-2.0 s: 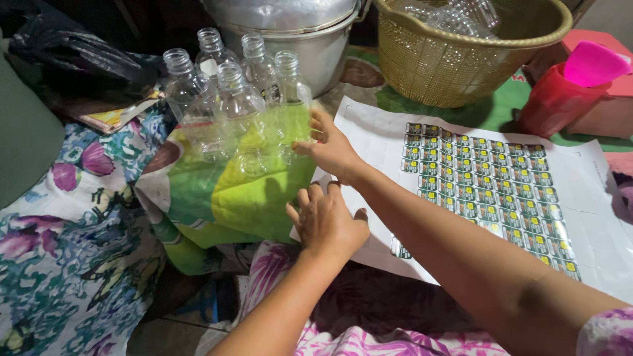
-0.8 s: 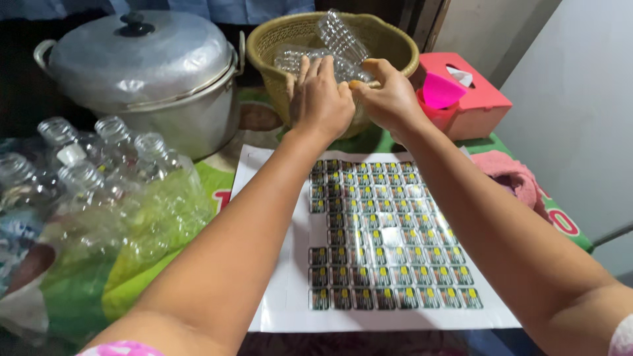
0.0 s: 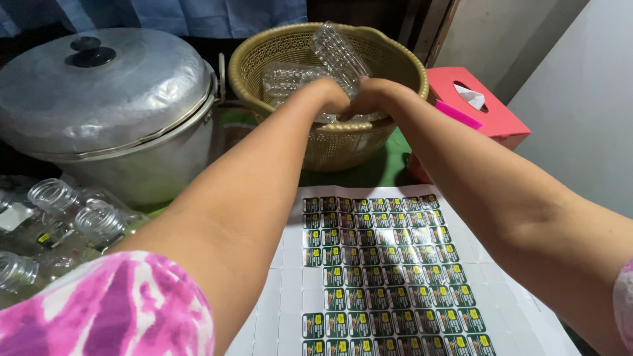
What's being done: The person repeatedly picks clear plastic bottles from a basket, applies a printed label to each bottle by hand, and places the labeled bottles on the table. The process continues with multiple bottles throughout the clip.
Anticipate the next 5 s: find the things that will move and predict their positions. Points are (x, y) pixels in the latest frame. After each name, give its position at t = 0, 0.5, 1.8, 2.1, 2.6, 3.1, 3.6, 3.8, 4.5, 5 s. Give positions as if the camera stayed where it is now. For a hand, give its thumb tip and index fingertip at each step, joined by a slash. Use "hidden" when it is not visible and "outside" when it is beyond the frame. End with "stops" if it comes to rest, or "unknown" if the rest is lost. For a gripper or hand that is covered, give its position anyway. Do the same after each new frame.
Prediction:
clear plastic bottle: hidden (357, 76) (263, 312) (263, 312) (265, 308) (267, 307) (264, 308) (265, 309) (266, 308) (280, 314)
white sheet of printed labels: (381, 282) (381, 282) (381, 282) (381, 282) (381, 282) (381, 282) (381, 282) (381, 282) (381, 282) (370, 305)
left hand: (341, 115)/(331, 106) (345, 94)/(336, 63) (282, 281)/(244, 275) (277, 282)/(250, 283) (284, 278)/(247, 274) (286, 277)/(246, 275) (286, 278)/(243, 274) (286, 279)/(243, 275) (287, 279)/(243, 273) (301, 278)/(270, 275)
right hand: (341, 123)/(366, 82) (353, 80)/(375, 49) (325, 300)/(320, 285) (324, 331)/(320, 314) (315, 338)/(308, 320) (316, 288)/(327, 261) (317, 269)/(320, 258) (315, 268)/(324, 252) (317, 272)/(319, 258) (311, 312)/(328, 268)

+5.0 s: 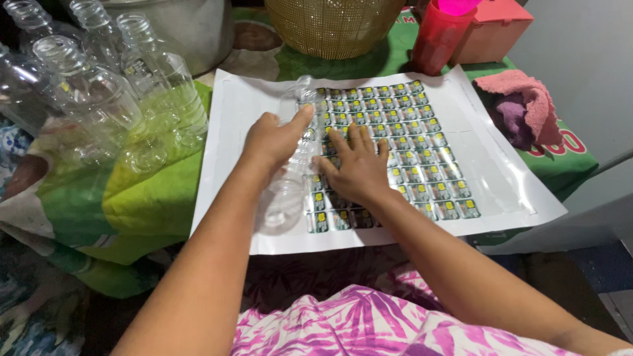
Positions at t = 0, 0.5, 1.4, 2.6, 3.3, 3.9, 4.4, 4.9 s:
clear plastic bottle: (291, 153) (357, 127) (354, 137) (313, 141) (315, 141) (312, 142) stops
small green and yellow label: hidden hidden (439, 105) (363, 105) (352, 91) (355, 100) (335, 95) (365, 92)
white sheet of printed labels: (368, 158) (383, 158) stops
left hand: (310, 112)/(281, 127) (367, 95)/(345, 115) (372, 106)/(322, 105) (357, 111)/(347, 113) (342, 95)/(339, 99) (346, 93)/(335, 106) (327, 90)/(327, 98) (330, 118)/(292, 107)
right hand: (317, 160)/(332, 130) (410, 126)/(416, 119) (468, 61)/(453, 51) (395, 51)/(380, 40) (386, 90)/(364, 105) (361, 105)/(357, 108) (351, 103)/(345, 108) (371, 103)/(370, 105)

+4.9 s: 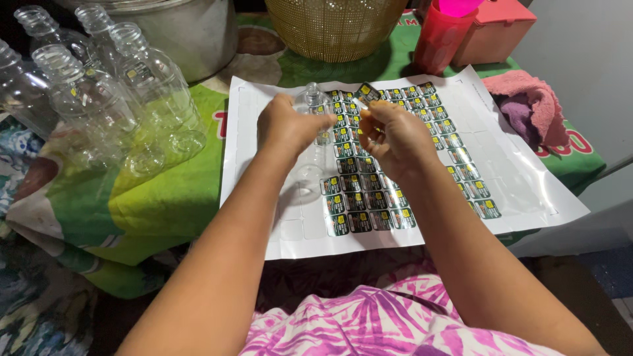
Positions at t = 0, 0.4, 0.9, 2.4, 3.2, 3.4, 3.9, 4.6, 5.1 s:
clear plastic bottle: (311, 143) (330, 135) (327, 150) (311, 159) stops
small green and yellow label: (367, 94) (378, 84) (360, 78) (345, 86) (320, 132) stops
left hand: (332, 120)/(295, 110) (327, 137)/(300, 124) (324, 156)/(303, 129) (313, 127)/(311, 132) (298, 126)/(302, 122) (292, 123)/(302, 120) (293, 125)/(301, 118) stops
right hand: (373, 105)/(372, 107) (365, 100)/(375, 91) (332, 115)/(363, 86) (343, 119)/(350, 95) (336, 127)/(333, 137) (334, 127)/(335, 138) stops

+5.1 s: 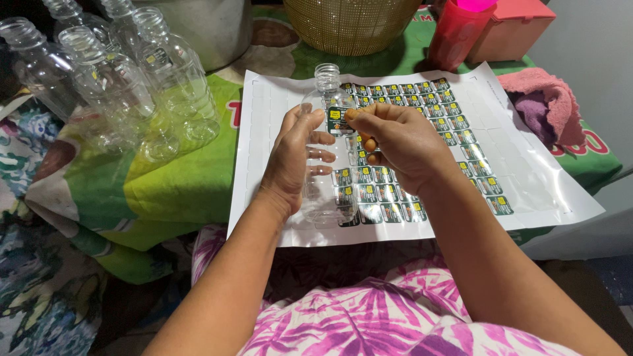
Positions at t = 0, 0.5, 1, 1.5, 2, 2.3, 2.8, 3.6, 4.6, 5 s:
clear plastic bottle: (328, 145) (327, 143) (324, 141) (325, 139) (292, 109) (270, 53) (222, 38) (209, 50) stops
gold plastic basket: (350, 18) (350, 18) (350, 18) (350, 18) (350, 18) (350, 18) (350, 18) (350, 18) outside outside
left hand: (318, 113)/(317, 105) (320, 113)/(311, 103) (319, 111)/(306, 102) (313, 109)/(305, 100) (329, 102)/(260, 89) (255, 96)/(238, 90) (283, 140)/(268, 127) (289, 138)/(271, 117) outside outside
right hand: (351, 114)/(354, 127) (350, 111)/(354, 127) (343, 111)/(365, 98) (342, 131)/(358, 99) (307, 158)/(328, 108) (276, 96)/(289, 53) (226, 68)/(236, 36) (244, 75)/(258, 43) outside outside

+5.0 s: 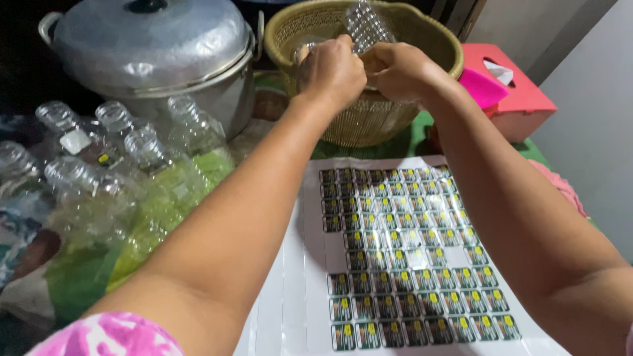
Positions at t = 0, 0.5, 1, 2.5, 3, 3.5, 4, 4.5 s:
clear plastic bottle: hidden hidden (333, 64) (294, 213) (296, 207) (298, 212) (334, 207) (337, 210)
gold plastic basket: (362, 71) (364, 59) (362, 65) (361, 201) stops
left hand: (354, 57)/(350, 52) (331, 56)/(318, 41) (328, 74)/(309, 33) (317, 258)/(278, 213) (320, 262)/(279, 222) (321, 263)/(280, 226) (344, 265)/(303, 224) (356, 267)/(314, 227)
right hand: (366, 82)/(361, 68) (345, 68)/(340, 53) (340, 75)/(337, 69) (307, 259)/(326, 214) (341, 318)/(345, 277) (398, 289)/(411, 258) (436, 264)/(425, 247) (402, 256)/(397, 233)

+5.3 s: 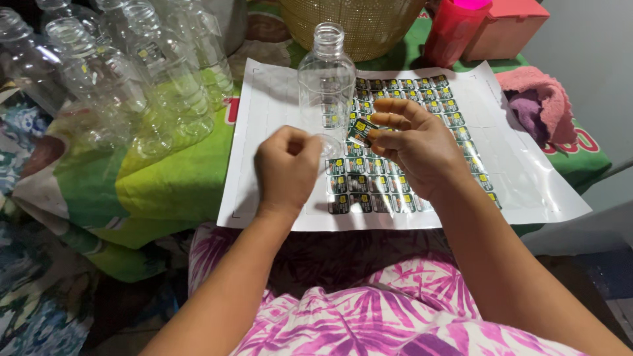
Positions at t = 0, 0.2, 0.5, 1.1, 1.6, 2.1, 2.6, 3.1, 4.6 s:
clear plastic bottle: (326, 91) (326, 91) (326, 91) (326, 91) (326, 91) (320, 114) (339, 136) (337, 143) (331, 148)
small green and yellow label: (362, 132) (355, 142) (349, 141) (348, 130) (364, 113) (378, 87) (380, 65) (376, 73) (341, 120)
left hand: (317, 141)/(312, 145) (343, 141)/(345, 147) (340, 144)/(342, 148) (334, 137)/(337, 141) (343, 120)/(280, 79) (312, 92)/(323, 100) (325, 107)/(340, 113) (329, 116)/(335, 121) (318, 109)/(324, 107)
right hand: (374, 136)/(375, 106) (362, 144)/(362, 114) (360, 138)/(359, 117) (361, 133)/(357, 136) (375, 117)/(372, 120) (392, 97)/(384, 100) (354, 107)/(383, 73) (368, 97)/(378, 80) (359, 115)/(360, 129)

